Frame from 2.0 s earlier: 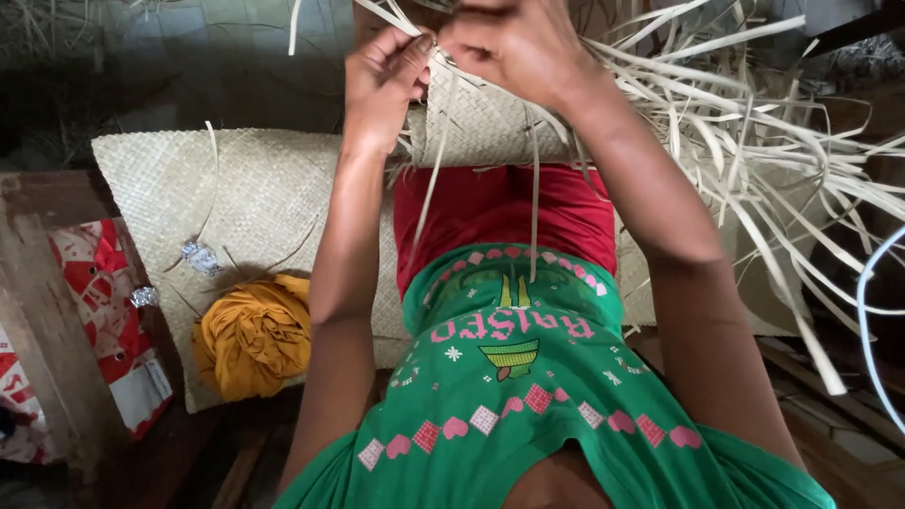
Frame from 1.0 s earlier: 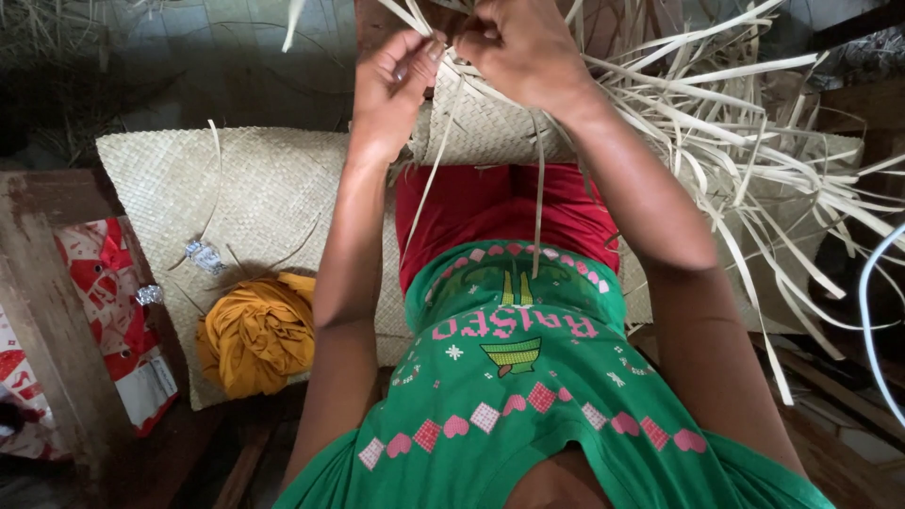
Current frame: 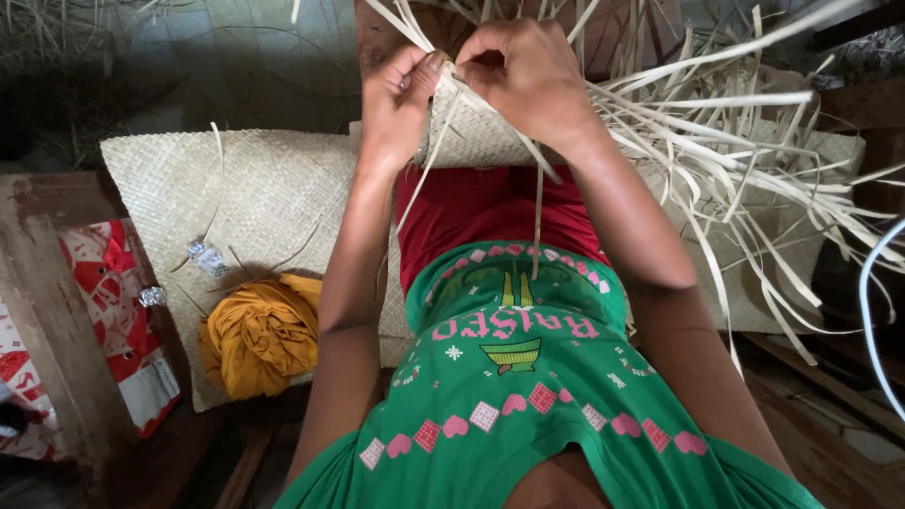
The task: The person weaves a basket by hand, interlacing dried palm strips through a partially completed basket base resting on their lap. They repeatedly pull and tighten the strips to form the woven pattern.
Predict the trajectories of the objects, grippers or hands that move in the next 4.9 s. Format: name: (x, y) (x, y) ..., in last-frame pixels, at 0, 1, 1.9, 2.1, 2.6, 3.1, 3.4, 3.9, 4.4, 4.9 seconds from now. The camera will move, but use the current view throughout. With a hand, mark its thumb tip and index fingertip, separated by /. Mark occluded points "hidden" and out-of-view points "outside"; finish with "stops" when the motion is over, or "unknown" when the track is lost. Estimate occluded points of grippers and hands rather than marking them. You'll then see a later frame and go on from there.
partly woven palm-strip basket: (552, 117) (562, 116) (557, 113) (560, 120) (573, 124) (552, 111) (555, 110) (549, 108) (558, 102) (580, 112)
left hand: (442, 56)/(448, 76) (443, 65)/(448, 57) (436, 60)/(442, 46) (432, 58)/(432, 71) (408, 68)/(409, 95) (385, 104)/(394, 103) (375, 65)/(382, 79) (370, 69)/(377, 81) (362, 135)/(371, 149) (373, 148)/(377, 156)
right hand: (466, 67)/(457, 70) (465, 60)/(470, 60) (449, 49)/(452, 51) (459, 40)/(452, 22) (575, 163)/(587, 139) (501, 114)/(515, 69) (549, 210)/(536, 211) (529, 138)/(519, 126) (529, 125)/(556, 141) (542, 149)/(534, 130)

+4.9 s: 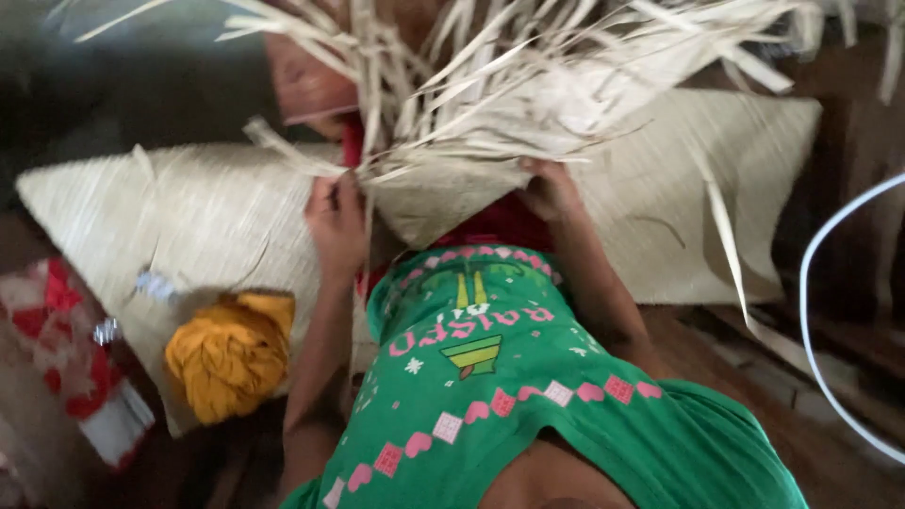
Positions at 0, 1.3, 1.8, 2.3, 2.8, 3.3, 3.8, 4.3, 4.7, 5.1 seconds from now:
partly woven palm-strip basket: (559, 124) (474, 149) (483, 143) (481, 143) (478, 141) (481, 139) (482, 140) (473, 143) (477, 142) (482, 140)
left hand: (347, 178)/(352, 185) (301, 145)/(306, 152) (319, 148)/(329, 137) (307, 145)/(319, 150) (306, 149)/(313, 150) (302, 143)/(315, 151) (314, 142)/(316, 150) (309, 145)/(326, 146) (316, 145)/(323, 155) (321, 146)/(329, 155)
right hand: (523, 160)/(513, 139) (334, 143)/(327, 141) (337, 135)/(337, 128) (375, 118)/(333, 121) (321, 127)/(318, 127) (326, 126)/(318, 127) (324, 134)/(315, 132) (313, 132)/(314, 135) (336, 130)/(334, 132) (347, 143)/(341, 135)

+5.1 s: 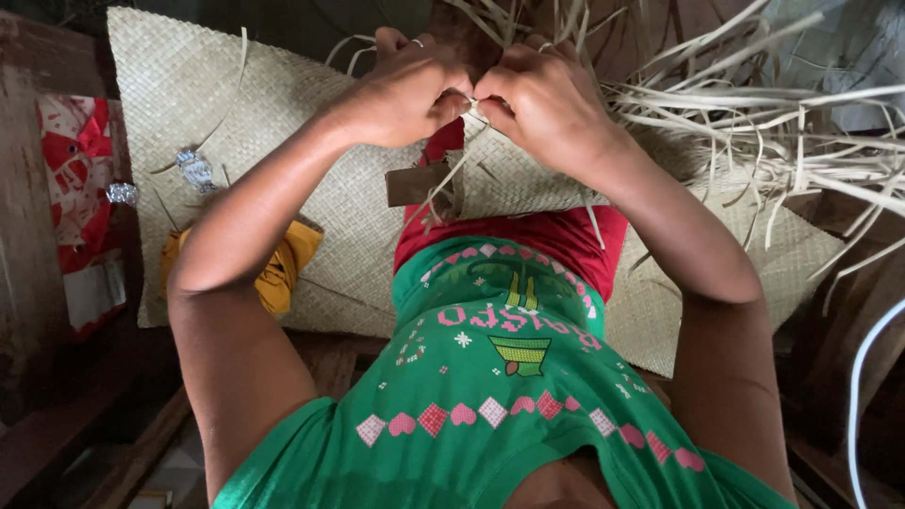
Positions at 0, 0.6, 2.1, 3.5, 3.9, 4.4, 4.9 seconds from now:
partly woven palm-strip basket: (611, 150) (611, 151) (620, 149) (624, 162) stops
left hand: (456, 99)/(459, 110) (460, 102)/(460, 110) (475, 101)/(475, 105) (477, 102)/(469, 103) (476, 92)/(477, 92) (475, 89)/(477, 87) (469, 103)/(464, 102)
right hand: (481, 105)/(480, 96) (488, 97)/(481, 89) (492, 101)/(484, 80) (544, 165)/(543, 159) (523, 161)/(512, 157) (547, 152)/(550, 143) (568, 152)/(555, 136)

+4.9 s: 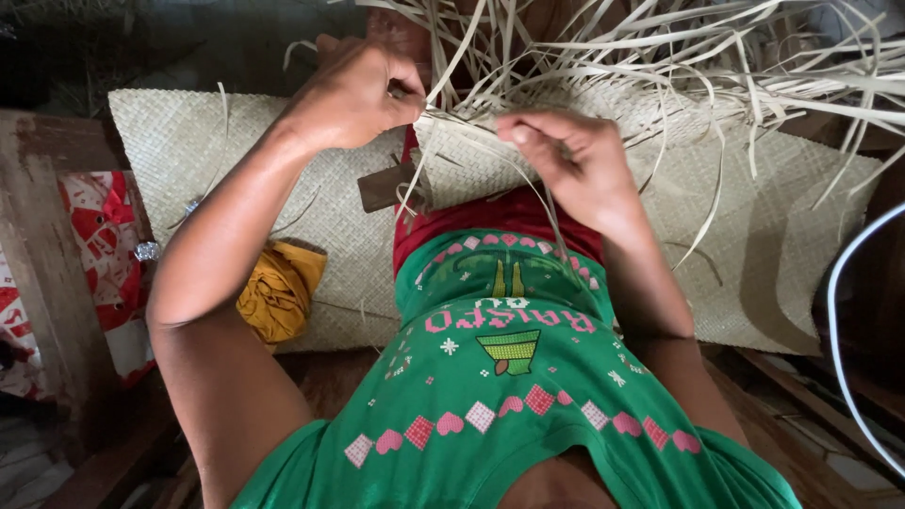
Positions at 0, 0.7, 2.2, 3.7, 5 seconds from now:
left hand: (425, 110)/(421, 110) (415, 93)/(417, 104) (415, 120)/(417, 128) (415, 99)/(414, 99) (396, 99)/(382, 120)
right hand: (517, 134)/(502, 122) (452, 133)/(453, 129) (465, 113)/(454, 111) (436, 78)/(443, 71) (431, 73)/(440, 61)

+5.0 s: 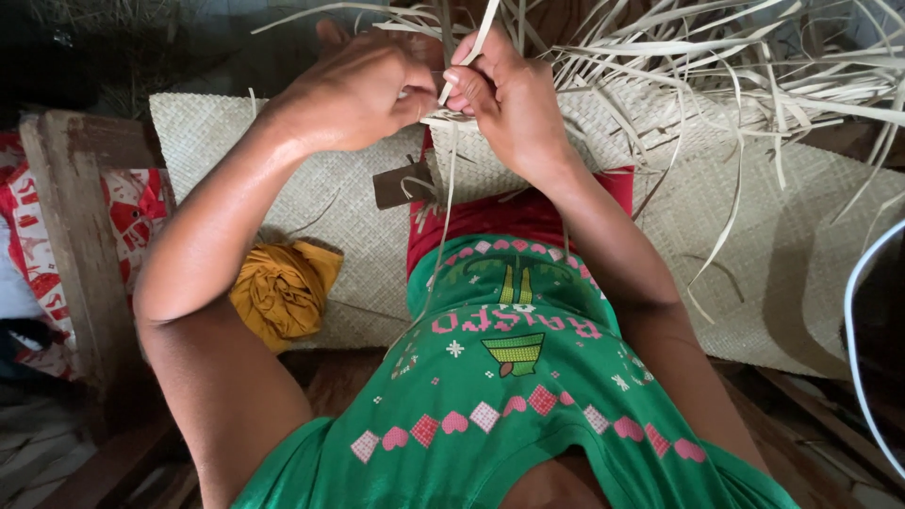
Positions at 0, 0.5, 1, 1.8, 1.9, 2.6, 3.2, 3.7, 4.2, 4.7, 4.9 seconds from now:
partly woven palm-strip basket: (591, 130) (595, 130) (588, 129) (581, 135) (582, 136) (603, 146) (622, 137) (609, 115) (622, 104) (609, 150) (605, 144)
left hand: (413, 97)/(398, 117) (425, 102)/(410, 122) (424, 101)/(423, 114) (422, 100)/(425, 100) (428, 104)/(426, 103) (447, 104)/(452, 125) (458, 75)/(454, 100) (448, 80)/(449, 91) (434, 126)/(435, 135) (418, 107)/(423, 117) (428, 93)/(431, 109)
right hand: (446, 71)/(455, 60) (444, 66)/(453, 65) (432, 73)/(447, 71) (429, 134)/(424, 133) (430, 132)/(425, 134) (495, 136)/(483, 150) (480, 159)/(476, 134) (591, 148)/(569, 140) (578, 153)/(572, 117) (566, 180)/(539, 158) (571, 238)/(553, 219)

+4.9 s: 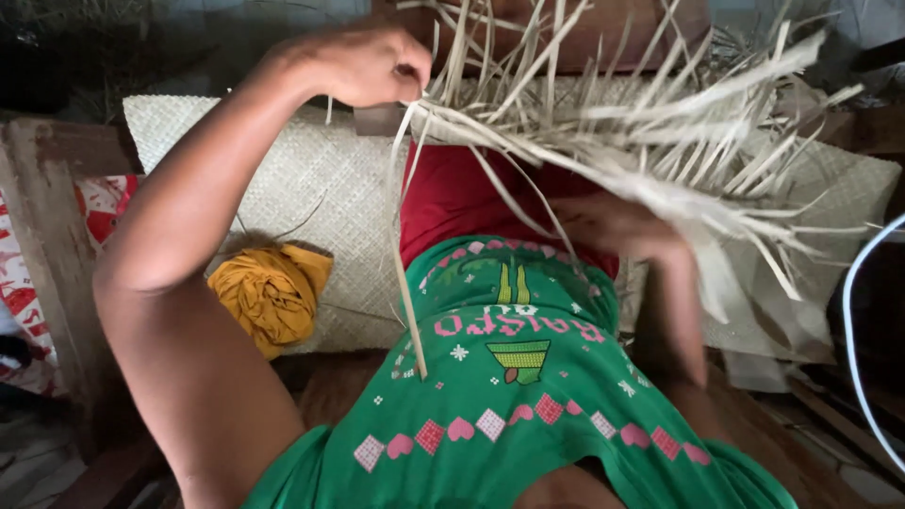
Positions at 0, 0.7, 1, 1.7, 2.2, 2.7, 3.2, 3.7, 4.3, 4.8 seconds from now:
partly woven palm-strip basket: (594, 134) (594, 116) (594, 121) (602, 98) (593, 96) (641, 106) (643, 108) (636, 93) (626, 109) (642, 105)
left hand: (415, 87)/(418, 103) (430, 79)/(432, 91) (432, 90)/(433, 104) (438, 75)/(441, 82) (438, 82)/(440, 87) (501, 93)/(500, 103) (485, 87)/(485, 87) (440, 102)/(440, 103) (470, 83)/(468, 87) (485, 73)/(485, 86)
right hand: (562, 229)/(544, 210) (526, 92)/(516, 77) (469, 119)/(457, 110) (579, 122)/(567, 115) (566, 99)/(557, 97) (654, 113)/(626, 117) (698, 153)/(679, 144) (719, 80)/(669, 82) (583, 169)/(566, 153) (500, 107)/(511, 127)

